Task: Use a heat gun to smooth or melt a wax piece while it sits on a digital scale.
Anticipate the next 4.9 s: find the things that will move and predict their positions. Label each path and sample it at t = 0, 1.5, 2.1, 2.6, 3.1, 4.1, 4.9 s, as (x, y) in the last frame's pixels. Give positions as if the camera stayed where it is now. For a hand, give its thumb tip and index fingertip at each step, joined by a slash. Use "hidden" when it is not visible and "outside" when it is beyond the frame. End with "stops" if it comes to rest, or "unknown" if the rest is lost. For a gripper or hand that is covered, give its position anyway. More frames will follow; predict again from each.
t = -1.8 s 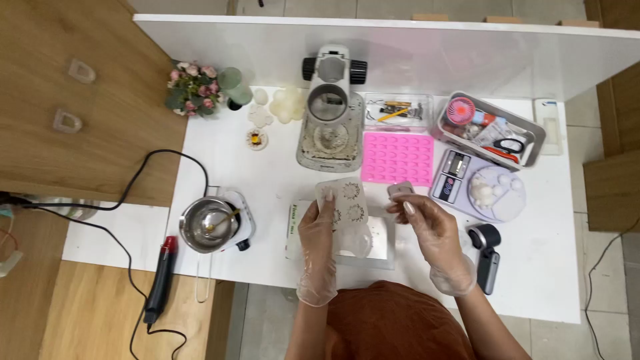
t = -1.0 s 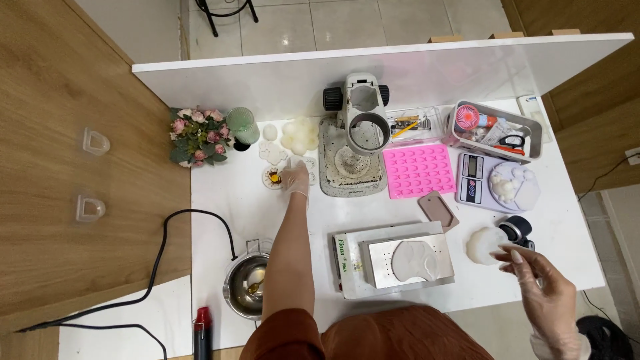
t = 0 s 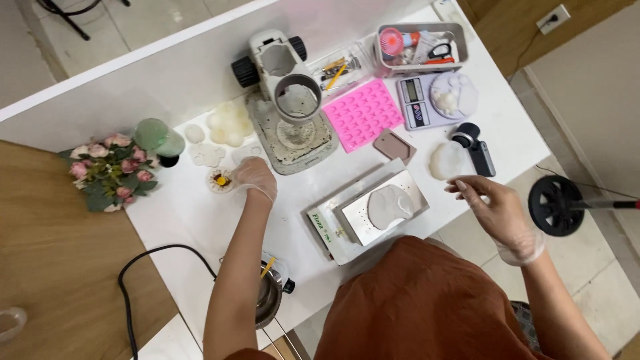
black handheld blower with round head: (474, 146) (462, 147) (465, 129) (514, 126) (492, 134) (498, 166) (496, 181)
thin white stick: (446, 184) (402, 244) hidden hidden hidden hidden hidden
left hand: (263, 173)/(258, 169) (412, 248)/(382, 239) (479, 249)/(444, 256) (490, 236)/(451, 244) (473, 243)/(435, 249) (419, 245)/(393, 230) (414, 253)/(391, 242)
right hand: (461, 187)/(453, 180) (460, 167)/(475, 157) (467, 142)/(473, 135) (511, 142)/(509, 130) (493, 153)/(487, 133) (493, 178)/(497, 162) (494, 191)/(501, 173)

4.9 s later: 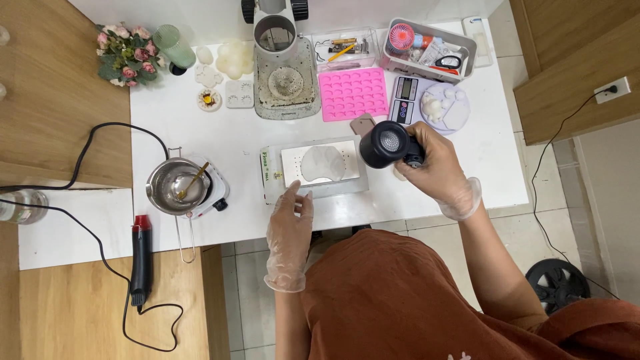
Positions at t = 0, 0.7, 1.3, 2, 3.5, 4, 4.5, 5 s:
black handheld blower with round head: (391, 146) (376, 150) (375, 152) (380, 144) (370, 138) (369, 142) (375, 146) (370, 159)
left hand: (308, 197)/(298, 184) (308, 198)/(297, 186) (307, 199)/(296, 188) (307, 202)/(296, 193) (317, 222)/(309, 207) (322, 219)/(311, 207) (311, 215)/(304, 203) (304, 201)/(305, 189)
right hand: (394, 162)/(404, 146) (381, 163)/(388, 146) (380, 164)/(386, 145) (383, 159)/(392, 142) (367, 158)/(366, 133) (371, 164)/(371, 146) (382, 164)/(374, 146) (373, 173)/(378, 153)

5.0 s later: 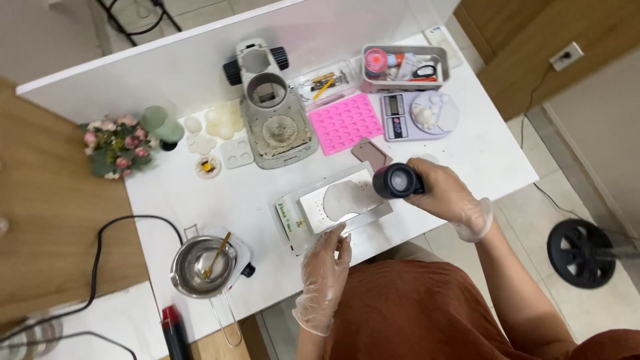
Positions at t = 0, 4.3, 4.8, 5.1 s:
black handheld blower with round head: (399, 181) (387, 192) (388, 182) (392, 176)
left hand: (347, 239)/(343, 226) (315, 302)/(308, 306) (341, 244)/(315, 239) (357, 220)/(326, 204)

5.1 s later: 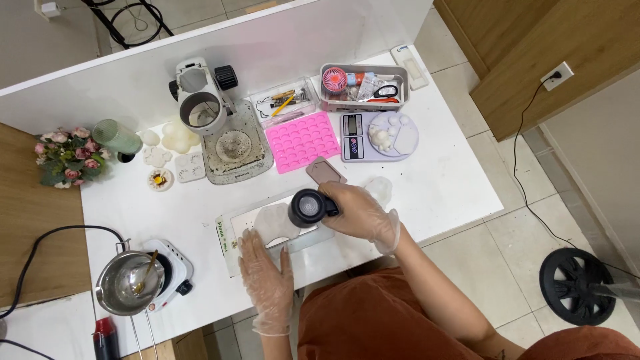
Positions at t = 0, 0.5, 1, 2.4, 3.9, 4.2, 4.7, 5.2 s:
black handheld blower with round head: (312, 207) (311, 218) (316, 216) (319, 207) (306, 221) (308, 221) (313, 231) (315, 221)
right hand: (325, 218)/(323, 199) (324, 225)/(323, 208) (327, 229)/(324, 210) (328, 222)/(327, 203) (317, 239)/(312, 218) (322, 234)/(313, 215) (326, 247)/(317, 229) (325, 240)/(318, 222)

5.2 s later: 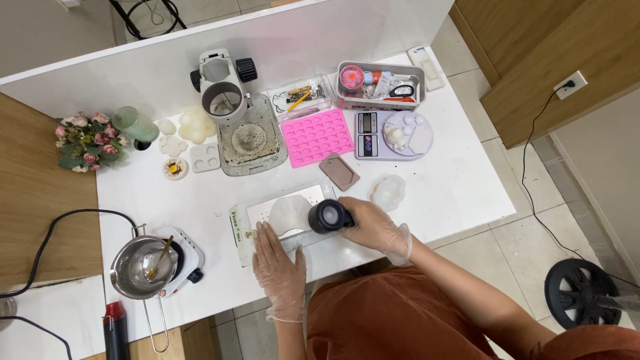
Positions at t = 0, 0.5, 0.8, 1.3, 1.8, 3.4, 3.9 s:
black handheld blower with round head: (330, 216) (326, 220) (327, 211) (328, 198) (329, 201) (309, 206) (318, 203)
left hand: (300, 246)/(266, 223) (299, 246)/(265, 224) (299, 247)/(266, 225) (295, 246)/(265, 224) (295, 247)/(265, 224) (286, 252)/(248, 208) (270, 203)/(256, 195)
right hand: (340, 235)/(334, 217) (338, 236)/(332, 219) (334, 235)/(327, 212) (330, 219)/(328, 195) (329, 219)/(327, 196) (316, 221)/(309, 195) (331, 222)/(321, 207)

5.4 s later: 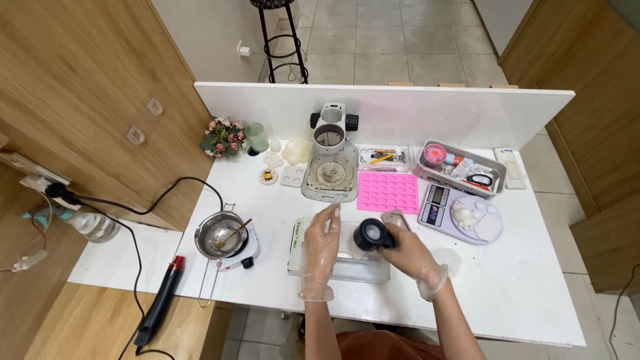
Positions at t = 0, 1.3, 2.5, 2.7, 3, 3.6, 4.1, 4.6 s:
black handheld blower with round head: (374, 235) (384, 221) (383, 221) (377, 233) (379, 224) (373, 238) (367, 243) (370, 245)
left hand: (336, 210)/(338, 203) (341, 213)/(342, 206) (334, 214)/(336, 208) (334, 214)/(335, 208) (335, 214)/(335, 209) (338, 216)/(338, 211) (342, 222)/(345, 217) (355, 233)/(346, 218)
right hand: (380, 251)/(377, 231) (386, 238)/(385, 212) (384, 238)/(387, 219) (381, 250)/(382, 234) (382, 243)/(385, 224) (377, 254)/(379, 238) (374, 260)/(372, 246) (373, 263)/(367, 244)

